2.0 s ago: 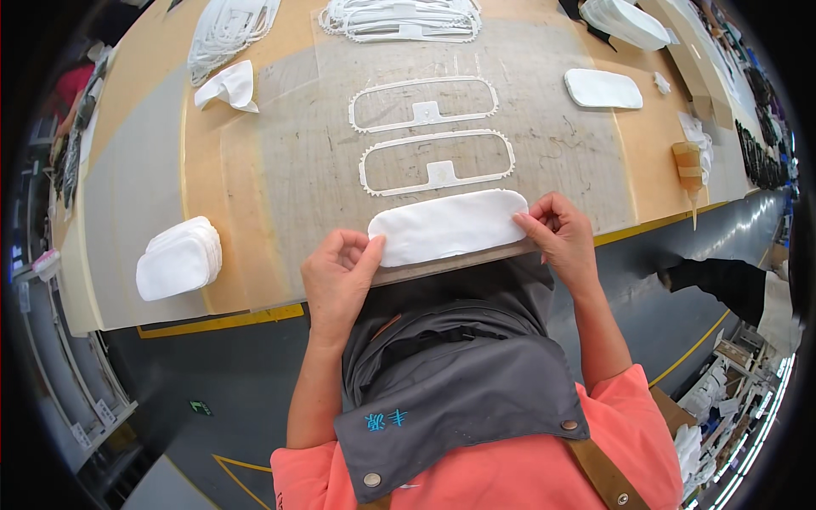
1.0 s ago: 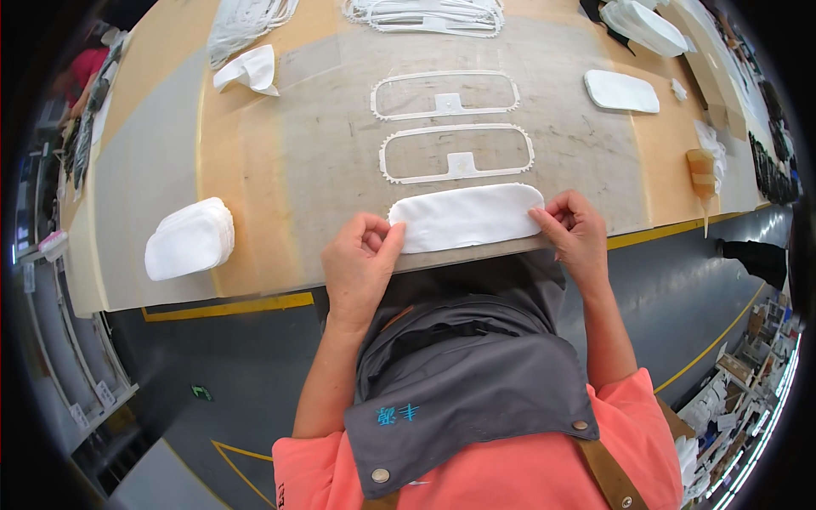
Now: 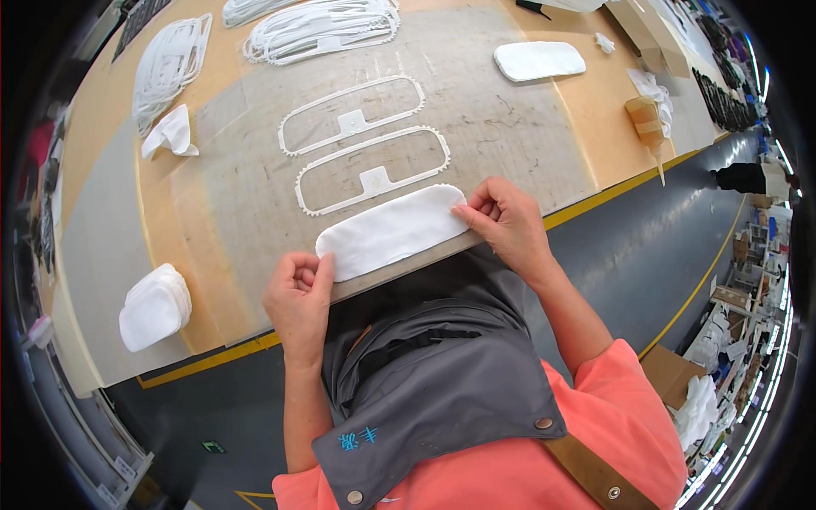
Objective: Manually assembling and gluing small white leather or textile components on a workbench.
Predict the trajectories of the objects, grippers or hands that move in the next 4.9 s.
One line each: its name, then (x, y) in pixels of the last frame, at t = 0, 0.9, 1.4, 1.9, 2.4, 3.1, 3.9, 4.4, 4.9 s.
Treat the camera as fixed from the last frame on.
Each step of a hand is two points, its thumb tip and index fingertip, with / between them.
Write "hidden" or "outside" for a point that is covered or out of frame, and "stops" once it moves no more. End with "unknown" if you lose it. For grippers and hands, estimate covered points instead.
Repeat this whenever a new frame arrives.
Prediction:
white oblong fabric piece: (391, 232) (390, 233) (390, 233) (390, 225) (375, 234) (478, 222) (394, 203) (377, 173) (375, 174)
left hand: (326, 257)/(318, 265) (306, 267)/(281, 253) (392, 294)/(342, 239) (331, 308)/(266, 272) (367, 303)/(341, 274) (403, 251)/(424, 224) (326, 228)/(332, 213) (311, 193)/(306, 207) (307, 196)/(301, 206)
right hand: (458, 210)/(476, 212) (480, 205)/(502, 177) (441, 278)/(449, 191) (373, 265)/(368, 259) (382, 235)/(384, 231) (468, 244)/(471, 236) (462, 186)/(459, 188) (452, 146)/(455, 152) (446, 153)/(459, 156)

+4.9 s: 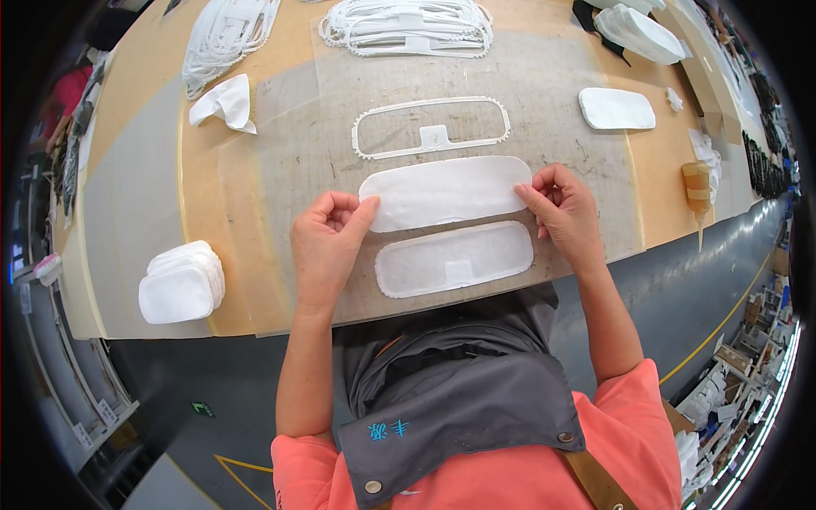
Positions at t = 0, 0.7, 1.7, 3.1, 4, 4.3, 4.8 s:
left hand: (372, 201)/(362, 209) (372, 200)/(361, 207) (375, 200)/(362, 206) (380, 200)/(364, 206) (455, 256)/(454, 210) (457, 260)/(449, 206) (415, 246)/(387, 183)
right hand: (518, 187)/(529, 192) (516, 188)/(528, 193) (517, 189)/(527, 193) (517, 190)/(530, 193) (515, 192)/(530, 181) (520, 189)/(539, 167) (486, 243)/(507, 165)

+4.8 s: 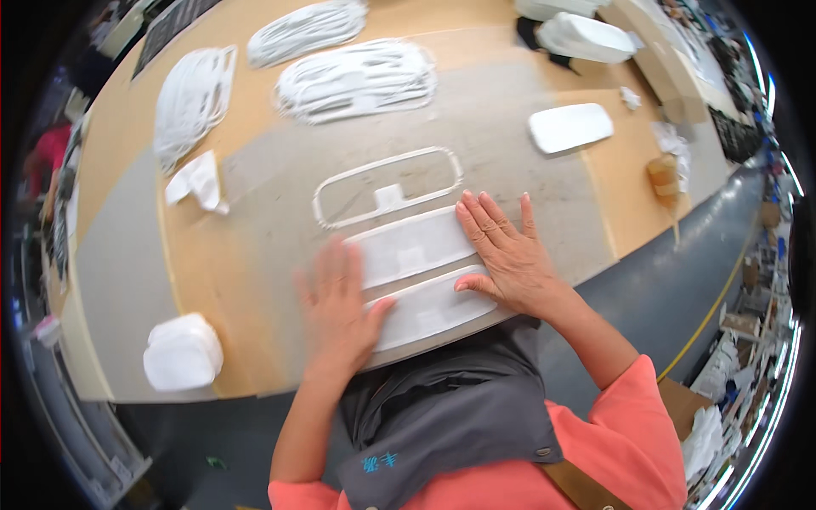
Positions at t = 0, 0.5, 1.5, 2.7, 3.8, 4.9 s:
white oblong fabric piece: (570, 126) (570, 126) (570, 121) (674, 107) (589, 179) (526, 221)
left hand: (389, 298)/(353, 245) (663, 475)/(688, 407) (526, 193)/(533, 170) (541, 182)/(534, 155) (535, 229)/(552, 204) (463, 263)/(460, 250)
right hand: (453, 286)/(462, 208) (559, 155)/(560, 142) (553, 151)/(555, 149) (710, 131)/(704, 121) (613, 187)/(629, 179) (580, 226)/(569, 208)

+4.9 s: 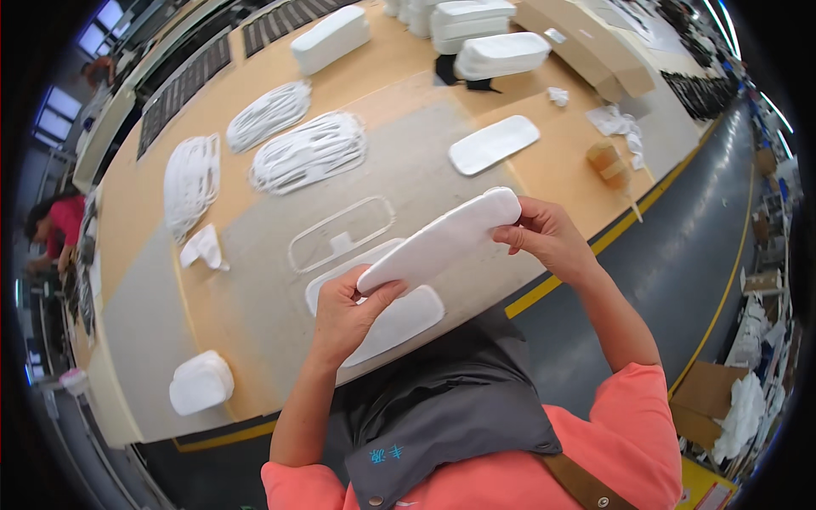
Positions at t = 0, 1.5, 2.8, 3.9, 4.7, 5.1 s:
white oblong fabric piece: (440, 241) (344, 237) stops
left hand: (399, 285)/(399, 275) (297, 262)/(297, 270) (301, 262)/(300, 271) (298, 263)/(295, 271) (286, 265)/(277, 259) (345, 261)/(319, 227)
right hand: (497, 234)/(489, 221) (398, 209)/(409, 213) (398, 209)/(411, 212) (395, 211)/(409, 215) (406, 202)/(420, 185) (360, 270)/(351, 209)

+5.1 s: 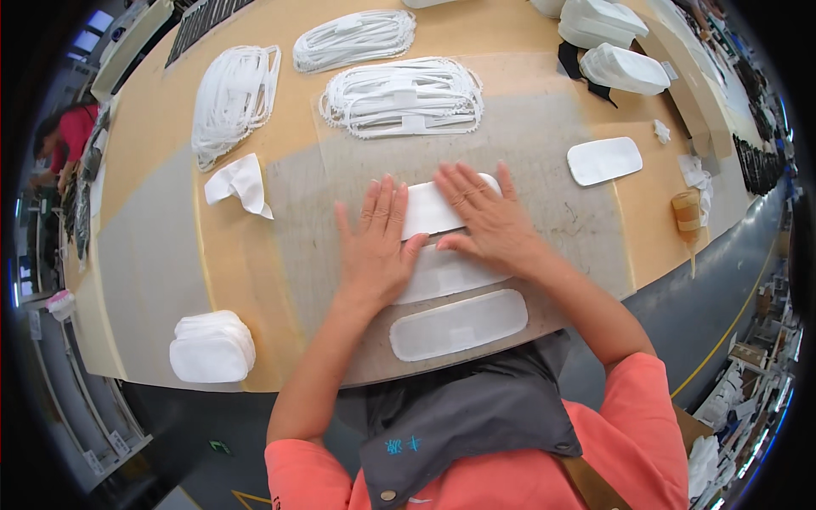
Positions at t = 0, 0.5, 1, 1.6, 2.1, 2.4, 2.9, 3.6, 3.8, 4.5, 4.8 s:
white oblong fabric piece: (431, 207) (425, 206) (419, 207) (522, 121) (664, 221) (606, 222) (616, 237) stops
left hand: (419, 235)/(396, 187) (351, 254)/(312, 216) (369, 273)/(340, 239) (399, 269)/(383, 234) (468, 252)/(450, 193) (463, 251)/(445, 190) (451, 272)/(441, 211) (459, 368)/(458, 303) (465, 382)/(465, 319) (471, 373)/(463, 322) (484, 364)/(473, 315)
right hand: (438, 250)/(442, 176) (423, 223)/(419, 218) (420, 216)/(418, 215) (544, 121)/(533, 107) (670, 213)/(670, 209) (615, 225)/(615, 220) (472, 295)/(471, 204) (473, 363)/(470, 281) (497, 355)/(498, 291) (529, 333)/(526, 329) (524, 327)/(526, 324)

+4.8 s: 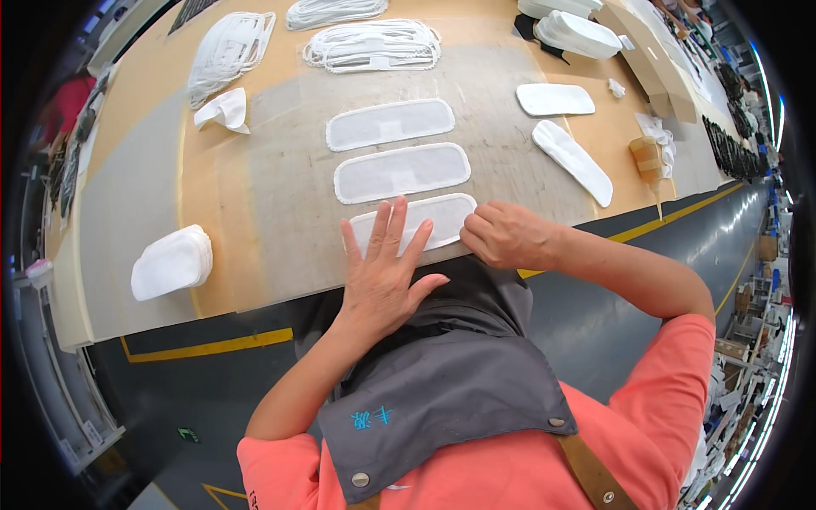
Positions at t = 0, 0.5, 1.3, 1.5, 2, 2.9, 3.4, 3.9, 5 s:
white oblong fabric piece: (402, 171) (402, 171) (402, 171) (402, 171) (402, 171) (413, 167) (385, 166) (299, 144) (406, 233)
white notched oval frame with tab: (402, 173) (402, 173) (402, 173) (402, 173) (402, 173) (413, 169) (387, 169) (304, 145) (407, 236)
left hand: (442, 279)/(426, 222) (439, 240)/(432, 201) (363, 228)/(377, 226) (358, 233)/(352, 216) (342, 247)/(316, 218) (429, 184)/(429, 172) (309, 215)/(300, 204) (290, 206)/(295, 194) (356, 236)/(350, 216)
right hand: (482, 241)/(483, 237) (476, 225)/(466, 204) (492, 203)/(502, 206) (497, 222)/(495, 220) (468, 195)/(464, 190) (469, 177)/(460, 148) (439, 137)/(433, 138) (337, 95)/(335, 90) (460, 227)/(460, 204)

